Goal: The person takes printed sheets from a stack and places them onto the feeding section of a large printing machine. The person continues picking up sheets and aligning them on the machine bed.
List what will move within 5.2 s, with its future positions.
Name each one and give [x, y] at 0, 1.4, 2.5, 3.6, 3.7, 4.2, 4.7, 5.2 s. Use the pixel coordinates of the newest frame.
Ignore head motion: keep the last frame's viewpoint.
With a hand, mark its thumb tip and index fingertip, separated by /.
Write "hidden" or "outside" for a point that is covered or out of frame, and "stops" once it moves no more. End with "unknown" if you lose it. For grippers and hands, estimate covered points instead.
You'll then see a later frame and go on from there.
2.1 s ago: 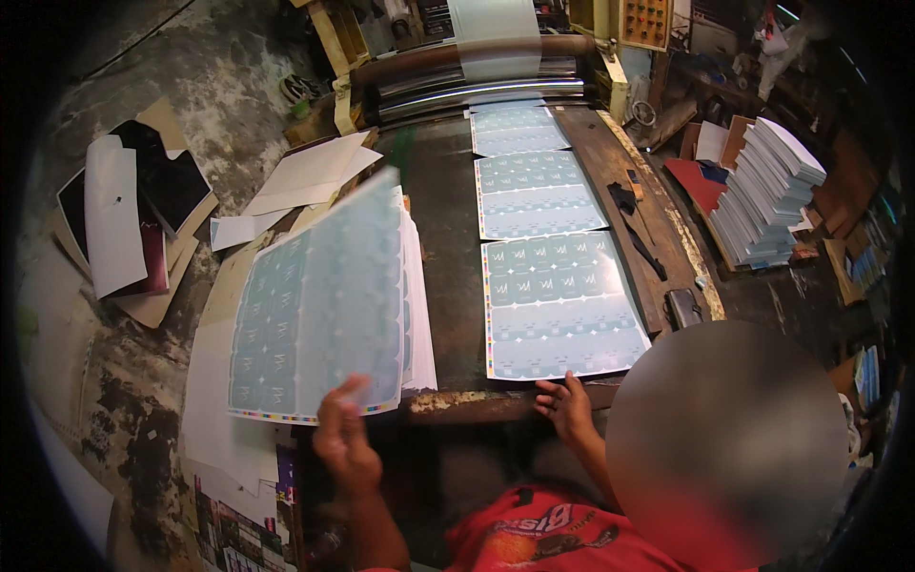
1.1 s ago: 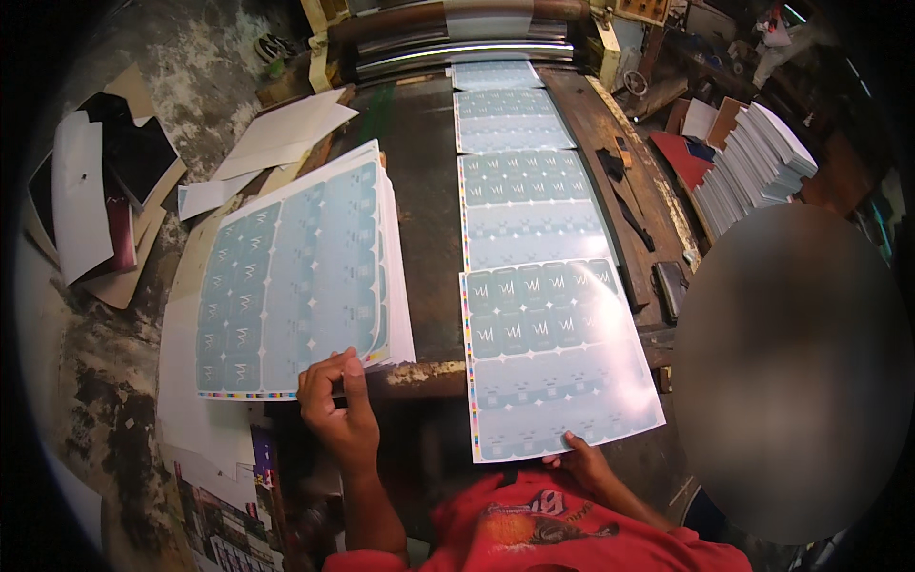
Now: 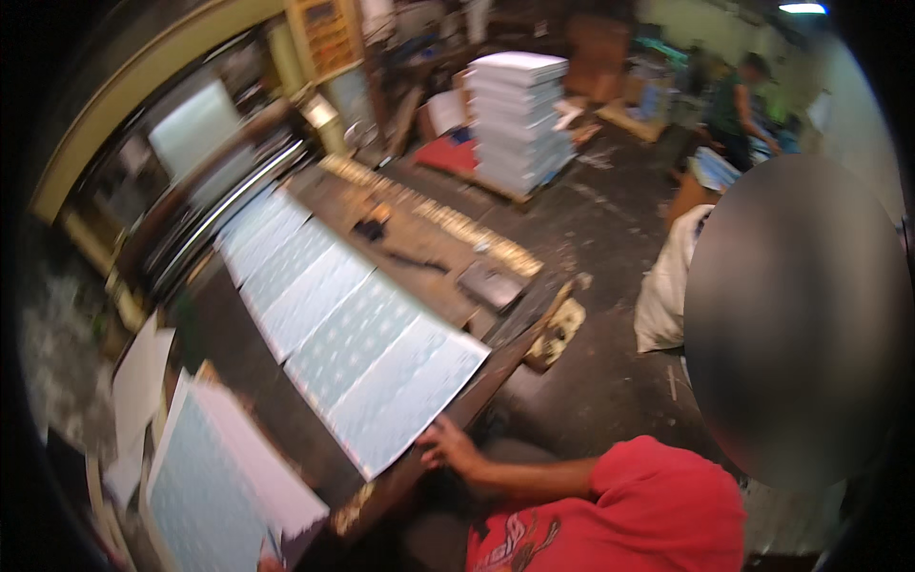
teal printed sheet: [386, 369] [245, 231] stops
teal printed sheet: [214, 486] [345, 414] [353, 371] [219, 362] stops
teal printed sheet: hidden [197, 519] [212, 490] [430, 422] [424, 418] [382, 379] [361, 365] [297, 342]
teal printed sheet: hidden hidden hidden [203, 520] [203, 520] [197, 535] [217, 549] [344, 432]
left hand: [265, 561]/[267, 551] [309, 552]/[285, 540] [305, 560]/[309, 552] [295, 551]/[285, 546] [295, 551]/[285, 546] [297, 550]/[284, 542] [330, 549]/[324, 543] [342, 545]/[307, 528]
right hand: [429, 429]/[427, 418] [423, 455]/[420, 468] [432, 405]/[421, 409] [494, 472]/[489, 484] [488, 465]/[482, 478] [455, 414]/[445, 428] [446, 396]/[426, 394] [465, 431]/[460, 441]

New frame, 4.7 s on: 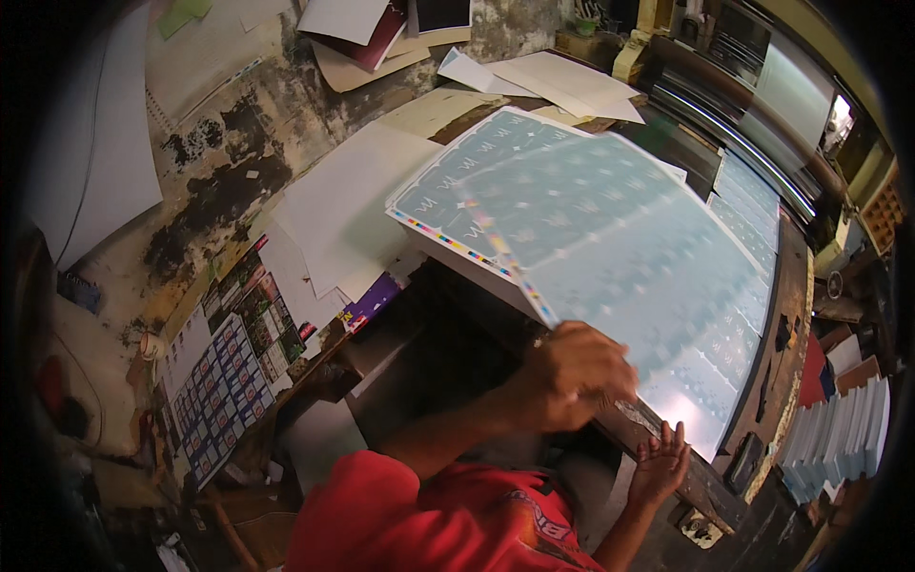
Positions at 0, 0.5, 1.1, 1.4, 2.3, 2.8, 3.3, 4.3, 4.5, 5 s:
teal printed sheet: [711, 365] [744, 311] stops
teal printed sheet: [615, 257] [670, 368] [664, 431] [677, 405] [769, 275] stops
teal printed sheet: [479, 179] [479, 179] [479, 179] [586, 218] [634, 211] [694, 398] [687, 440] [736, 394] [777, 334] [777, 334]
teal printed sheet: hidden hidden hidden hidden hidden [628, 228] [628, 228] [640, 242] [729, 306] [672, 415]
left hand: [623, 395]/[625, 386] [614, 400]/[630, 360] [590, 334]/[592, 296] [595, 320]/[592, 293] [568, 306]/[570, 282] [617, 384]/[623, 325] [594, 323]/[592, 304] [554, 267]/[558, 255] [615, 388]/[608, 367] [620, 377]/[621, 334]
right hand: [692, 451]/[682, 426] [650, 466]/[638, 461] [603, 493]/[580, 485] [630, 474]/[611, 463] [667, 449]/[666, 426] [635, 462]/[624, 453] [609, 487]/[588, 480] [655, 449]/[655, 442] [670, 452]/[664, 425] [619, 473]/[608, 468]

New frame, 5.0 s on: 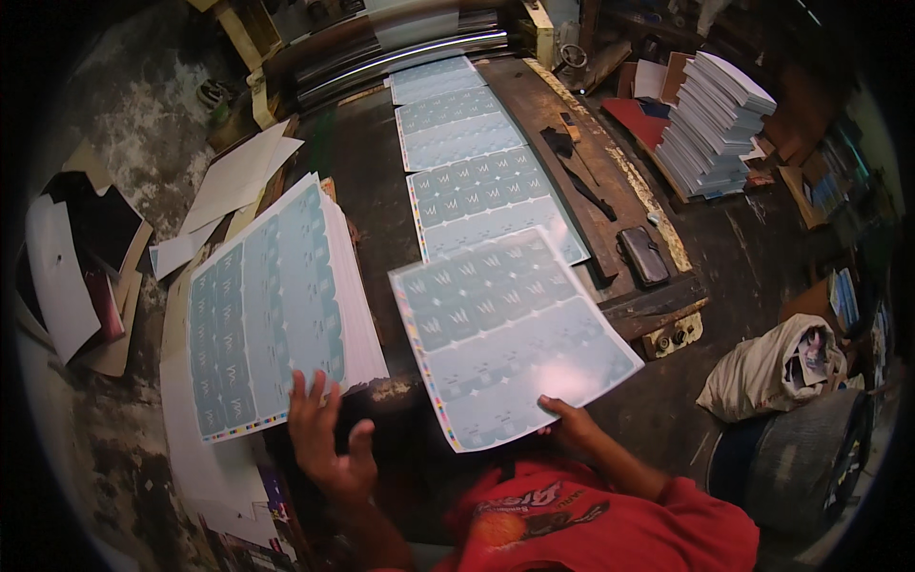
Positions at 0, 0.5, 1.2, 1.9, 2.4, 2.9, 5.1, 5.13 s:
teal printed sheet: [508, 337] [538, 342] [512, 278] [443, 102] stops
teal printed sheet: [262, 317] [262, 317] [259, 321] [417, 294] [518, 327] [526, 332] [473, 181] [473, 181]
teal printed sheet: hidden hidden hidden [235, 342] [235, 342] [254, 318] [534, 334] [532, 330]
left hand: [371, 418]/[343, 386] [340, 391]/[324, 373] [331, 375]/[322, 366] [443, 460]/[428, 430] [358, 385]/[329, 379] [330, 373]/[326, 367] [470, 411]/[472, 412] [470, 406]/[472, 408]
right hand: [544, 400]/[535, 404] [553, 411]/[539, 421] [552, 341]/[527, 354] [556, 354]/[523, 334] [544, 397]/[536, 400] [551, 401]/[534, 409] [554, 430]/[553, 406] [552, 425]/[552, 402]

